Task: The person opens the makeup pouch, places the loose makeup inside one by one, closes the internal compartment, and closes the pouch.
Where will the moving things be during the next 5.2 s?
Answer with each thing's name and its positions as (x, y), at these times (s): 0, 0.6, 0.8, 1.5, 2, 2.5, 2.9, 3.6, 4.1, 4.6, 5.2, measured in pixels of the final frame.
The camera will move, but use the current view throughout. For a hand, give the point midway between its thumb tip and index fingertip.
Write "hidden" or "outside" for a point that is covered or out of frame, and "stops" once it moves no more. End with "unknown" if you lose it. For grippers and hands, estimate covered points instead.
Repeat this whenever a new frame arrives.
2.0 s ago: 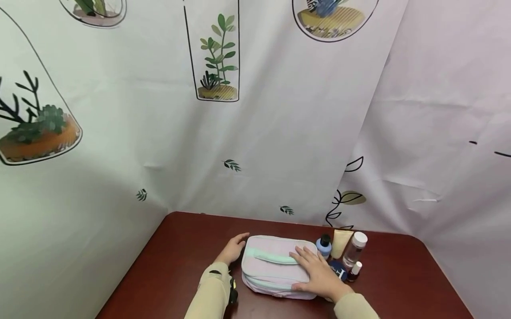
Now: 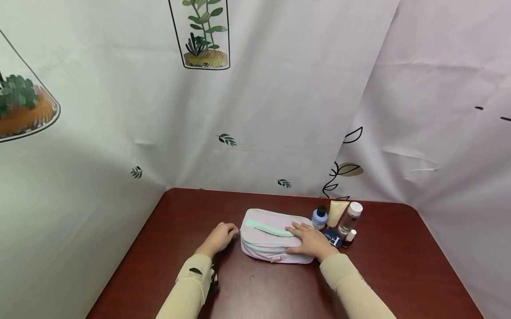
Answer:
lilac makeup pouch with mint lining: (277, 236) (277, 236) (277, 236) (275, 236) (280, 238) (279, 239) (279, 236) (279, 231) (277, 229) (273, 227) (268, 226)
left hand: (233, 236) (238, 250) (246, 254) (260, 251) (255, 231) (251, 233) (253, 232) (258, 245) (262, 255) (255, 254) (260, 251)
right hand: (283, 242) (282, 241) (282, 241) (292, 251) (280, 270) (285, 264) (289, 257) (285, 250) (283, 250) (281, 232) (275, 227)

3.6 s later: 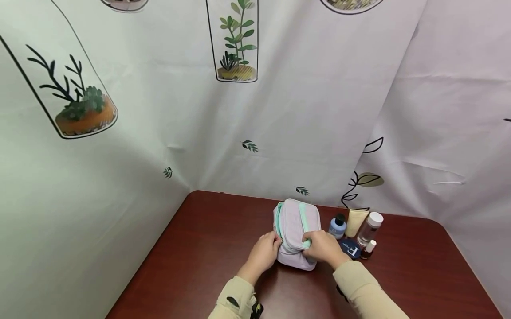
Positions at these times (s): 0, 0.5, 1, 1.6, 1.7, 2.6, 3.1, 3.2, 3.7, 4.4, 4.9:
lilac makeup pouch with mint lining: (297, 234) (295, 233) (291, 230) (286, 229) (286, 229) (289, 228) (287, 228) (287, 228) (295, 240) (296, 240) (292, 245)
left hand: (276, 246) (280, 256) (273, 255) (279, 252) (280, 253) (293, 254) (291, 253) (289, 255) (255, 236) (257, 229) (255, 241)
right hand: (303, 253) (300, 253) (299, 236) (293, 231) (292, 231) (291, 232) (291, 233) (293, 235) (306, 247) (291, 253) (311, 250)

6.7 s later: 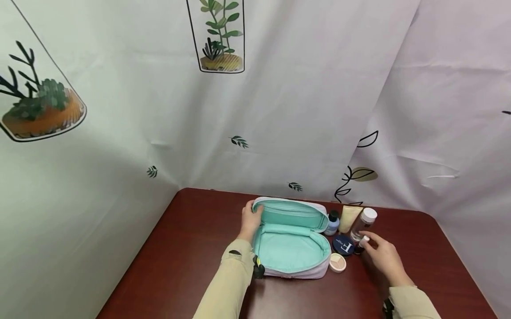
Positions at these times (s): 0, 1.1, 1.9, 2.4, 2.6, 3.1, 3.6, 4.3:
small dark bottle with white cap: (362, 245) (280, 197) (271, 204) (267, 211) (265, 211) hidden hidden hidden
right hand: (362, 240) (277, 194) (270, 203) (264, 212) (264, 212) (263, 216) (268, 211) (323, 230)

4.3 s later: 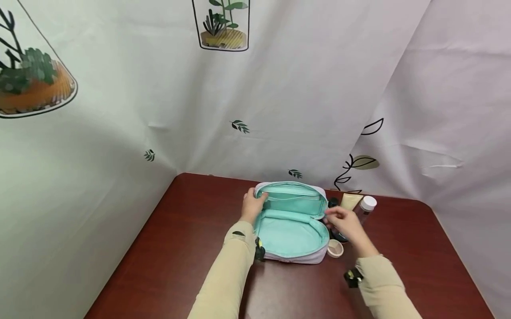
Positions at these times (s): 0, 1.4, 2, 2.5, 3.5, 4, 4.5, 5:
round navy compact: (339, 233) (341, 227) (317, 206) (293, 195) (284, 199) (282, 201) stops
right hand: (323, 218) (341, 226) (317, 206) (291, 195) (283, 200) (284, 202) (282, 208) (294, 208)

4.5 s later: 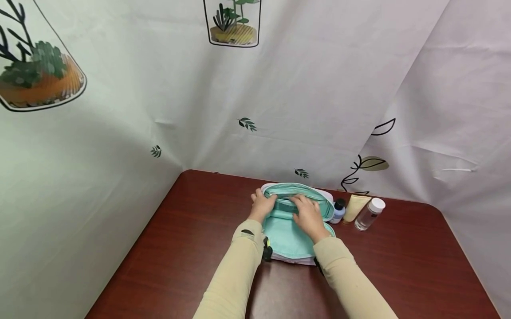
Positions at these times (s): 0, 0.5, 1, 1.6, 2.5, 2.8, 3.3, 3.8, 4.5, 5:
small round cream concealer pot: (341, 253) (341, 253) (341, 253) (342, 251) (328, 224) (323, 215) (307, 197) (300, 199) hidden hidden
right hand: (288, 208) (300, 209) (341, 241) (340, 252) (330, 221) (326, 214) (311, 200) (299, 202) (306, 208) (309, 208)

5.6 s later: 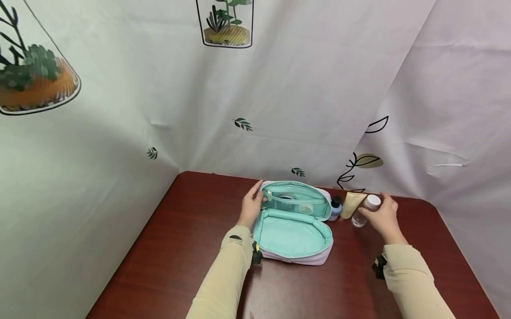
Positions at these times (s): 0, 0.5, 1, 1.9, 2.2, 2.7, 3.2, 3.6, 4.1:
clear bottle with white cap: (366, 211) (367, 211) (377, 215) (317, 209) (295, 211) (279, 219) (282, 223) stops
right hand: (373, 202) (367, 212) (377, 209) (322, 203) (298, 208) (284, 219) (287, 227) stops

